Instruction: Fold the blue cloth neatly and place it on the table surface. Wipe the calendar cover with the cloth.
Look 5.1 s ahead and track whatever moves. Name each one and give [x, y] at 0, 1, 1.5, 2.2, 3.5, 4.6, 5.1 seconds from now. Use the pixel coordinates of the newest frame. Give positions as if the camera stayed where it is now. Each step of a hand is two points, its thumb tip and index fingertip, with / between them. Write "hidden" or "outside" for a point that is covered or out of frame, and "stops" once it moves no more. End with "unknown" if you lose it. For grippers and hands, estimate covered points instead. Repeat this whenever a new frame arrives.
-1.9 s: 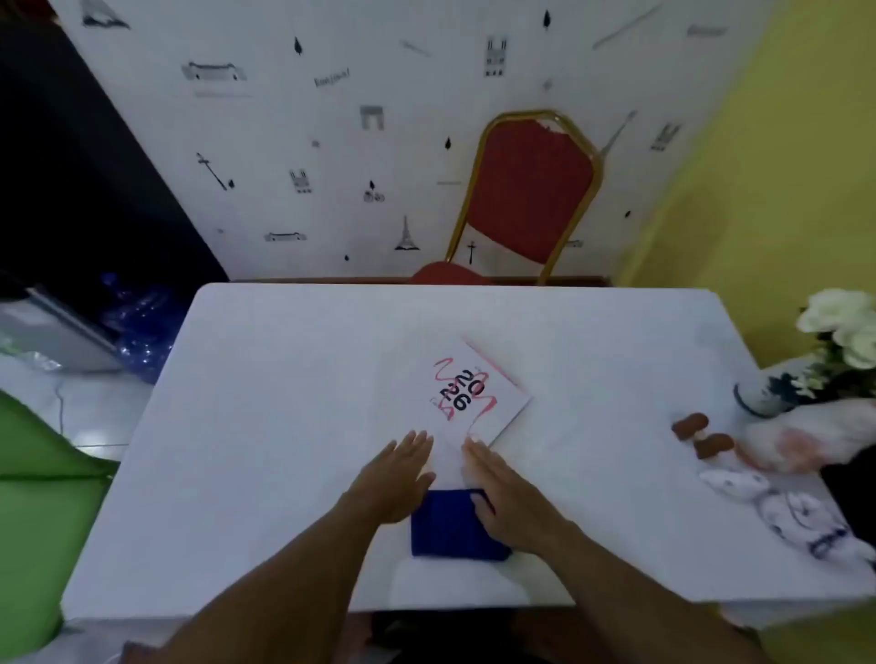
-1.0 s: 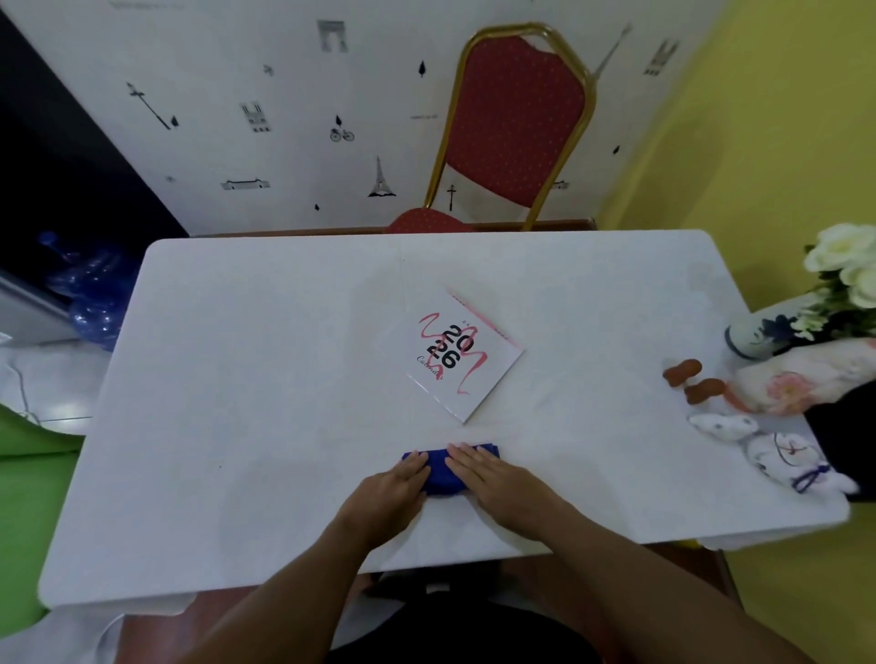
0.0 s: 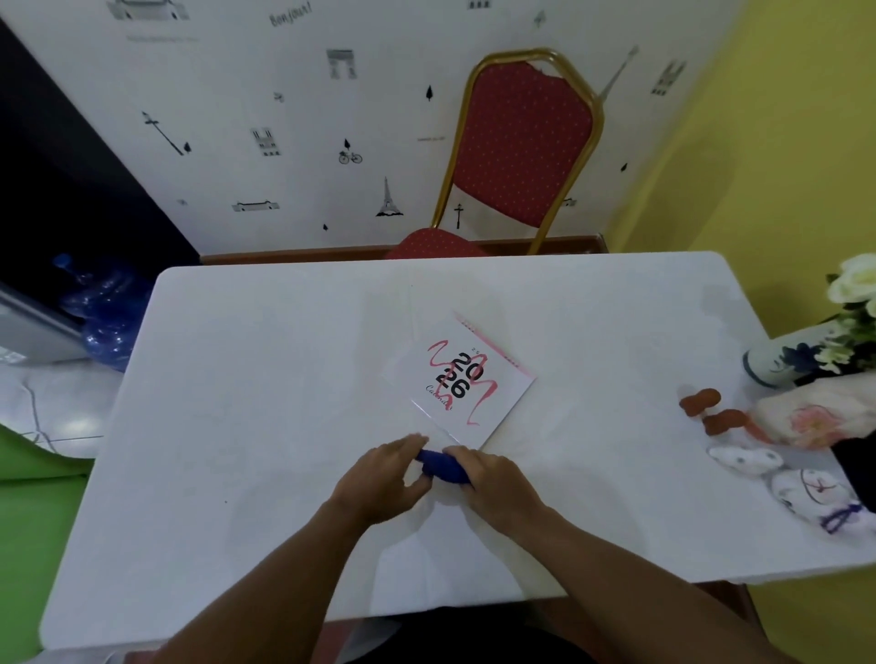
blue cloth: [445, 467] [451, 342] [461, 403] [458, 384] [468, 436] [458, 385] [484, 362]
left hand: [430, 469]/[426, 431] [395, 398]/[395, 359] [391, 402]/[394, 361] stops
right hand: [448, 474]/[448, 442] [447, 361]/[431, 331] [459, 426]/[437, 399] [456, 406]/[438, 378] [471, 454]/[446, 430] [444, 408]/[434, 374] [473, 379]/[460, 352]

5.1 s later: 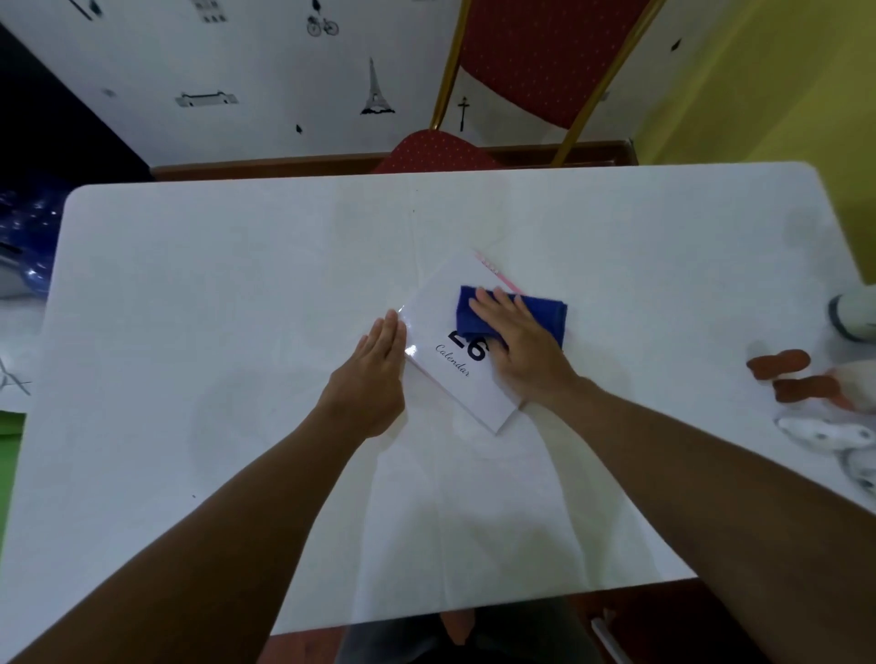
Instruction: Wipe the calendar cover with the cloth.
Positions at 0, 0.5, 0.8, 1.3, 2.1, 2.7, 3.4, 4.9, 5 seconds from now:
blue cloth: [512, 318] [479, 358] [481, 419] [527, 336] [463, 402] [489, 345] [476, 388] [493, 393] [501, 374]
right hand: [495, 336]/[478, 302] [469, 381]/[444, 347] [475, 443]/[443, 413] [526, 362]/[500, 315] [478, 392]/[453, 385] [459, 372]/[459, 326] [460, 411]/[437, 380] [482, 411]/[458, 375] [491, 393]/[467, 359]

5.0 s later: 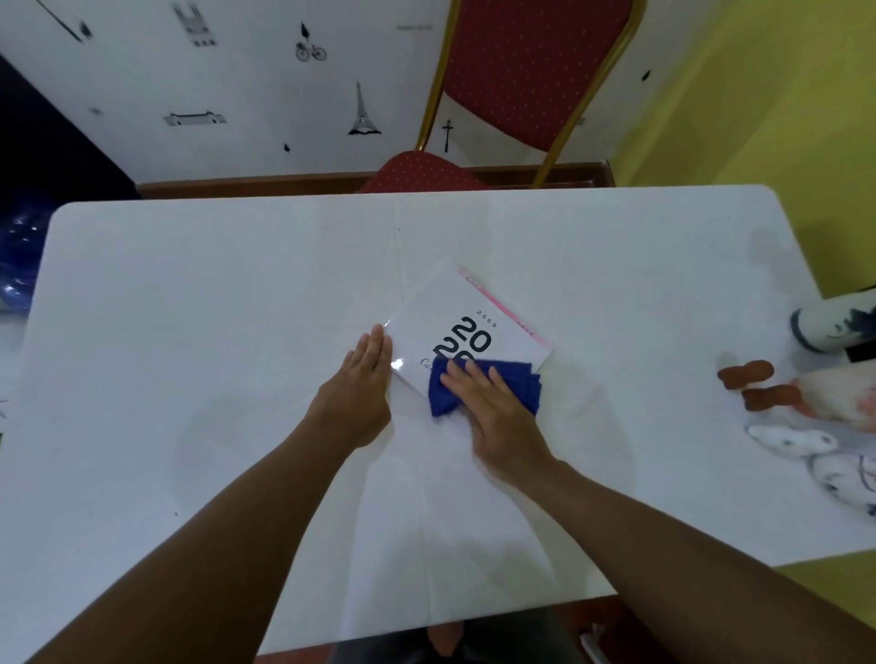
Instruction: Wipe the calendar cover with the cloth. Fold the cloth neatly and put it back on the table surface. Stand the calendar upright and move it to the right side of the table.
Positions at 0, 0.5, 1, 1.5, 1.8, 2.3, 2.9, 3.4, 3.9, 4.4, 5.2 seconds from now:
blue cloth: [485, 387] [460, 332] [470, 403] [468, 474] [477, 497] [482, 511] stops
left hand: [368, 390]/[380, 331] [372, 390]/[382, 332] [408, 443]/[410, 364] [449, 489]/[449, 485] [445, 498]/[441, 506] [445, 535]/[453, 483] [453, 549]/[452, 489] [417, 394]/[408, 351] [406, 354]/[406, 315] [408, 361]/[391, 340] [407, 355]/[398, 333]
right hand: [475, 406]/[452, 372] [443, 355]/[428, 321] [460, 420]/[445, 398] [485, 493]/[474, 467] [512, 510]/[510, 492] [515, 537]/[504, 483] [511, 539]/[501, 485] [528, 426]/[538, 410] [511, 399]/[521, 399] [530, 388]/[528, 360] [542, 356]/[552, 301]

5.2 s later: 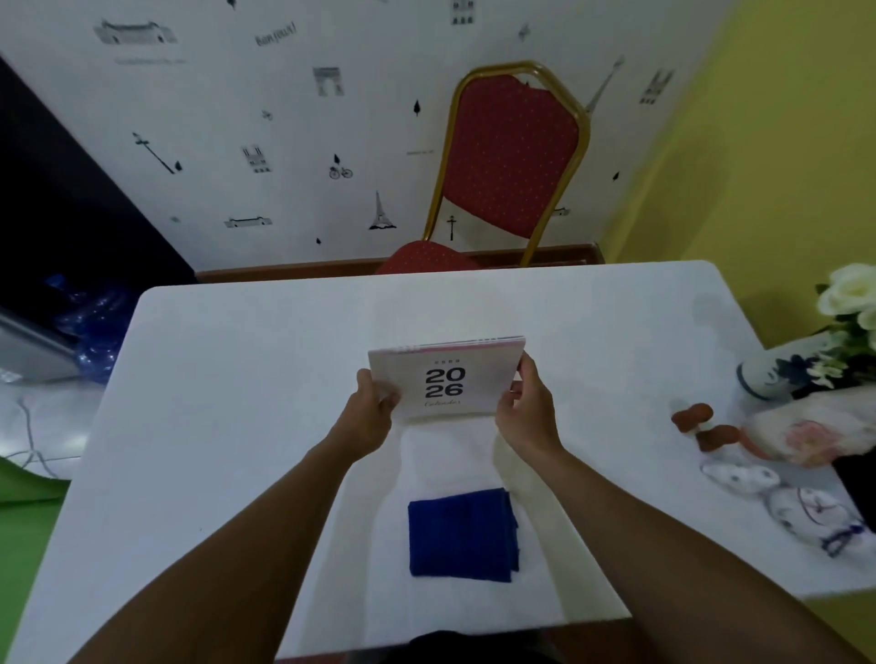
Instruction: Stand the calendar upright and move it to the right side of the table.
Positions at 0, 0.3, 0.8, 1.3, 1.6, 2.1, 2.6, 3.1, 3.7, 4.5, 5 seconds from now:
white 2026 desk calendar: [446, 379] [446, 382] [446, 381] [446, 381] [448, 381] [447, 380] [445, 378] [499, 366] [675, 333] [697, 340] [707, 343]
left hand: [393, 395]/[386, 377] [396, 395]/[390, 375] [368, 432]/[386, 386] [368, 435]/[386, 388] [372, 437]/[387, 388] [366, 430]/[372, 374] [404, 410]/[389, 349] [460, 381]/[455, 325] [620, 335]/[626, 287] [646, 343]/[651, 294] [656, 347]/[670, 299]
right hand: [502, 396]/[507, 352] [509, 426]/[503, 375] [524, 427]/[493, 391] [523, 418]/[500, 389] [521, 423]/[499, 393] [521, 424]/[505, 377] [493, 409]/[501, 353] [550, 399]/[556, 353] [718, 372]/[739, 338] [717, 398]/[765, 369] [723, 403]/[767, 372]

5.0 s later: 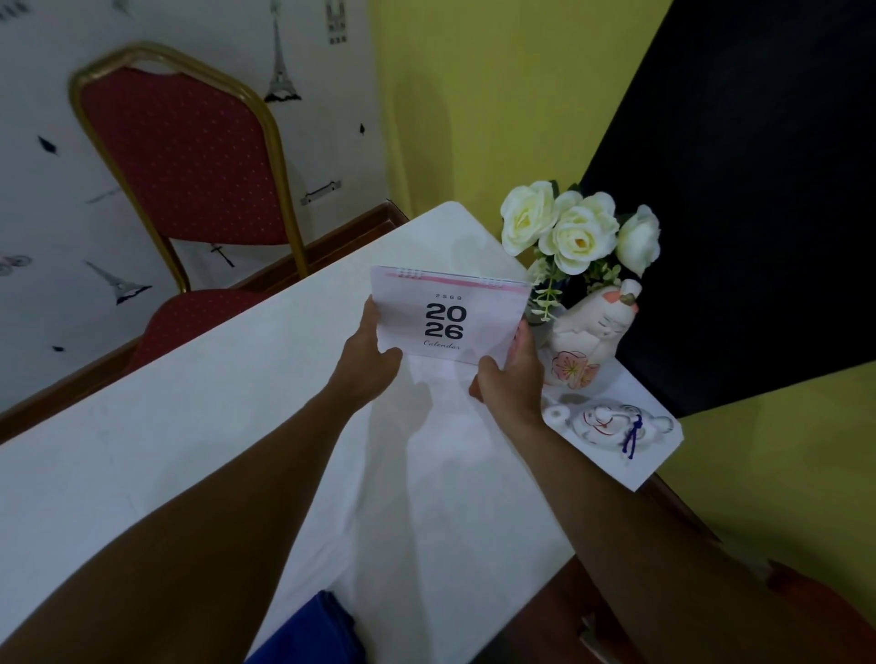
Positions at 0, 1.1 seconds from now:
left hand: [401, 348]/[390, 289] [397, 362]/[358, 305]
right hand: [487, 371]/[514, 316] [491, 375]/[525, 330]

